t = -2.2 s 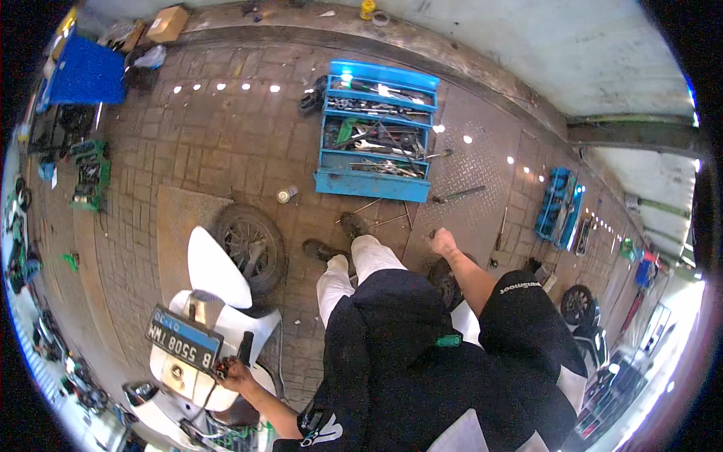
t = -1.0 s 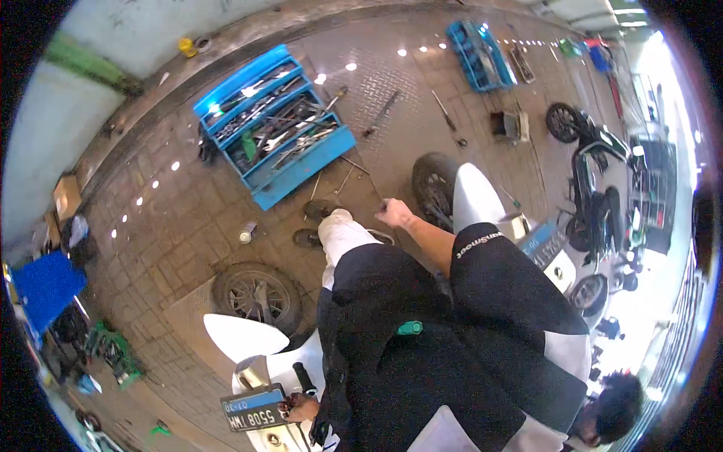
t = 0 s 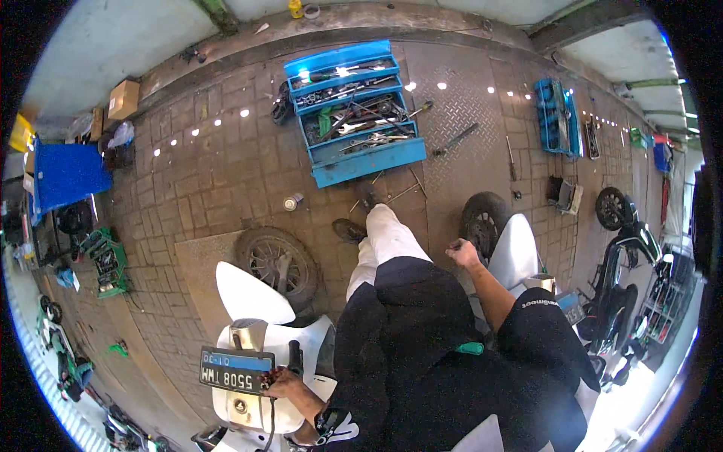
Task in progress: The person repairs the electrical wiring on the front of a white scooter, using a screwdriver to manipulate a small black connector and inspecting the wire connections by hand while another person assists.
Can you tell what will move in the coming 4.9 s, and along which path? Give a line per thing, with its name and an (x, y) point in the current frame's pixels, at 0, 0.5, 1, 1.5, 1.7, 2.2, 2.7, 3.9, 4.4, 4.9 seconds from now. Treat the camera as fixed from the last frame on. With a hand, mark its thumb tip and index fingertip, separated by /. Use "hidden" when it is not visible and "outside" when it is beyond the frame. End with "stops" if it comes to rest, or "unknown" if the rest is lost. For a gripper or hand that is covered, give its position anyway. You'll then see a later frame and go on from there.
black wired switch connector with orange insert: (267, 381) (273, 390) (271, 410) hidden hidden hidden hidden hidden hidden hidden
blue metal toolbox lid: (369, 162) (369, 162) (365, 161) (367, 162) (365, 162) (370, 165) (372, 172) (375, 187) stops
left hand: (257, 385)/(261, 374) (264, 394)/(267, 378) (262, 417)/(268, 407) (264, 415)/(269, 409) (268, 422)/(271, 413) (280, 421)/(283, 412) (275, 414)/(279, 405) (279, 398)/(281, 390) (279, 400)/(280, 392) (282, 406)/(282, 398)
right hand: (447, 250)/(452, 245) (428, 232)/(441, 229) (369, 163)/(370, 151) (372, 164)/(368, 153) (373, 172)/(365, 159) (375, 165)/(383, 170) (388, 168)/(388, 172) (392, 193)/(392, 188) (380, 186)/(382, 178) (374, 175)/(371, 165)

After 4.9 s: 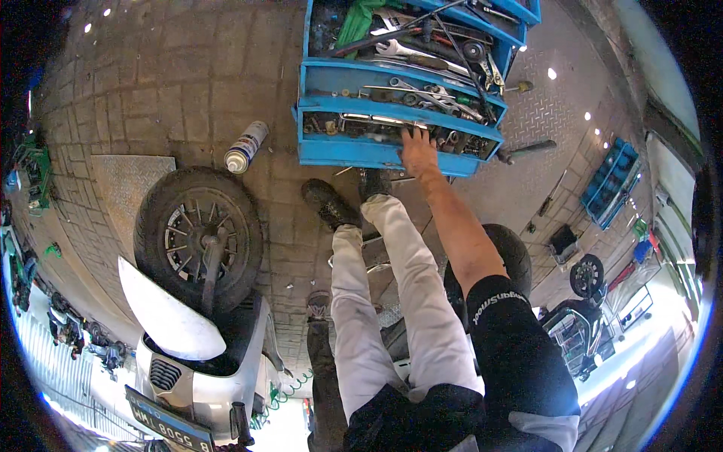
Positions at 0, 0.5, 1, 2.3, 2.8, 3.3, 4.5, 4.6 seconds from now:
flathead screwdriver with dark yellowish handle: hidden (383, 147) outside outside outside outside outside outside
left hand: (216, 428)/(215, 419) (219, 436)/(217, 427) outside outside outside outside outside outside
right hand: (403, 150)/(406, 130) (386, 157)/(376, 145) outside outside outside outside outside outside

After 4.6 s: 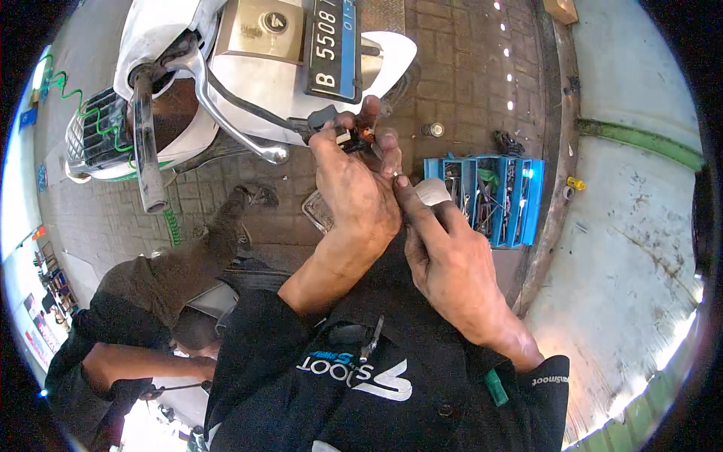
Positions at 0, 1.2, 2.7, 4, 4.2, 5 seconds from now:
black wired switch connector with orange insert: (354, 138) (323, 176) (322, 181) (321, 189) stops
flathead screwdriver with dark yellowish handle: (407, 197) (410, 236) (402, 230) stops
left hand: (323, 121)/(348, 122) (300, 132)/(331, 164) (300, 143)/(325, 169) (299, 158)/(322, 180) stops
right hand: (411, 241)/(404, 190) (423, 280)/(405, 224) (427, 269)/(399, 225) (416, 261)/(395, 224) (414, 264)/(398, 226) (426, 276)/(396, 230)

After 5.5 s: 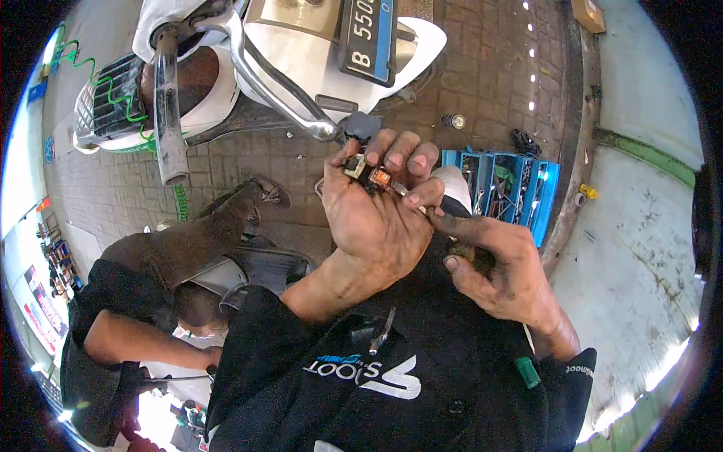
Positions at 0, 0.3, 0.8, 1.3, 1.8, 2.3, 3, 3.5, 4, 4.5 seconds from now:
black wired switch connector with orange insert: (366, 173) (366, 166) (363, 172) (363, 177) (381, 179) (380, 186) (379, 192) (384, 189) (388, 158) (375, 158)
flathead screwdriver with dark yellowish handle: (446, 232) (452, 233) (442, 230) (442, 240) (489, 191) (457, 186) (448, 186) (446, 185) (448, 168) (479, 196)
left hand: (341, 138)/(364, 161) (345, 129)/(369, 149) (346, 130)/(366, 156) (344, 133)/(362, 165) (347, 135)/(391, 172) (355, 137)/(402, 186) (353, 145)/(397, 185) (355, 149)/(410, 172) (364, 137)/(409, 140) (351, 130)/(397, 120)
right hand: (453, 263)/(440, 223) (467, 278)/(451, 227) (462, 277)/(440, 230) (464, 283)/(439, 237) (445, 211)/(449, 188) (413, 211)/(420, 186) (405, 210)/(418, 192) (405, 204)/(417, 182) (411, 171)/(411, 153) (433, 183)/(426, 156)

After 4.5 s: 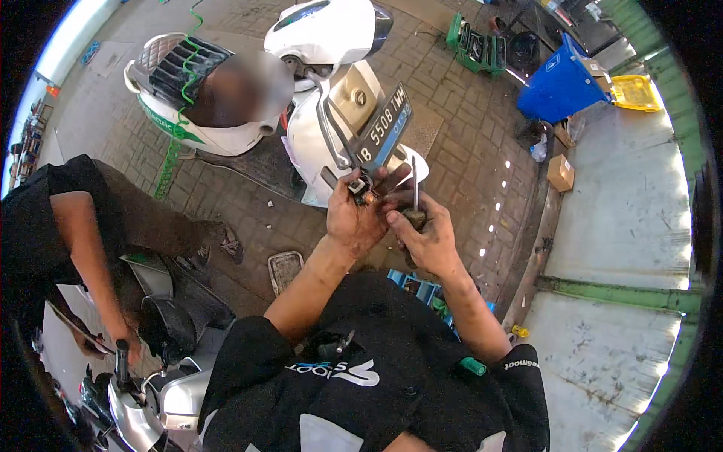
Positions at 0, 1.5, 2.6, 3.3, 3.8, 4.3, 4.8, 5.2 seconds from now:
black wired switch connector with orange insert: (363, 190) (282, 149) (305, 171) (355, 201) (358, 197) (344, 198) (338, 201) (339, 203)
flathead screwdriver with dark yellowish handle: (415, 206) (289, 166) (287, 173) stops
small black switch button cap: hidden hidden hidden (403, 212) (390, 206) (381, 207) (357, 214) (354, 211)
left hand: (356, 172)/(383, 171) (282, 159)/(286, 159) (295, 170)/(308, 172) (339, 198)/(361, 192) (337, 183)/(365, 188) (322, 183)/(350, 188) (318, 187)/(345, 199) (322, 185)/(343, 204)
right hand: (389, 217)/(390, 203) (290, 175)/(297, 170) (299, 213)/(302, 204) (404, 220)/(404, 214) (394, 211)/(396, 202) (393, 210)/(381, 191) (351, 228)/(360, 205) (349, 223)/(360, 202)

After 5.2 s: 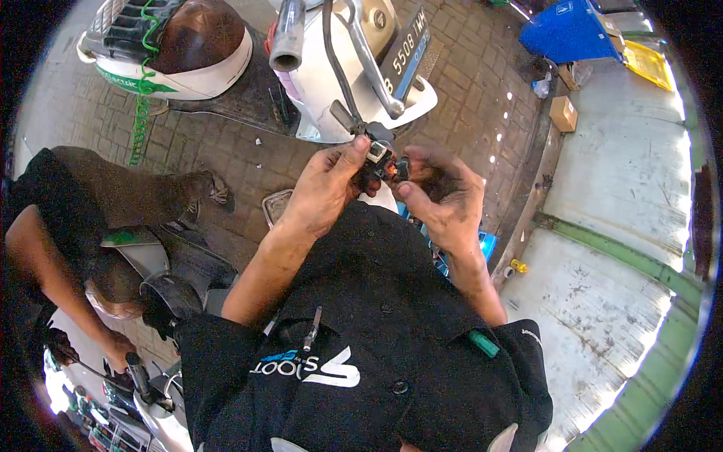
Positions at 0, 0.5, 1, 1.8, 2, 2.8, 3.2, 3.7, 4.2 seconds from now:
black wired switch connector with orange insert: (381, 158) (381, 153) (391, 155) (397, 151) (398, 150) (403, 153) (408, 155) (423, 150) (440, 155)
small black switch button cap: (402, 168) (398, 164) (409, 166) (422, 162) (418, 161) (417, 163) (423, 163) (453, 165) (457, 159)
left hand: (359, 135)/(384, 158) (363, 132)/(384, 157) (376, 130)/(393, 158) (384, 129)/(400, 158) (387, 129)/(402, 159) (395, 136)/(405, 160) (394, 139)/(413, 148) (414, 151)/(425, 141) (434, 165)/(434, 142)
right hand: (398, 185)/(408, 156) (398, 182)/(411, 158) (407, 183)/(417, 160) (421, 179)/(428, 159) (417, 177)/(428, 158) (414, 182)/(428, 171) (421, 183)/(435, 168) (448, 180)/(457, 156) (443, 173)/(456, 146)

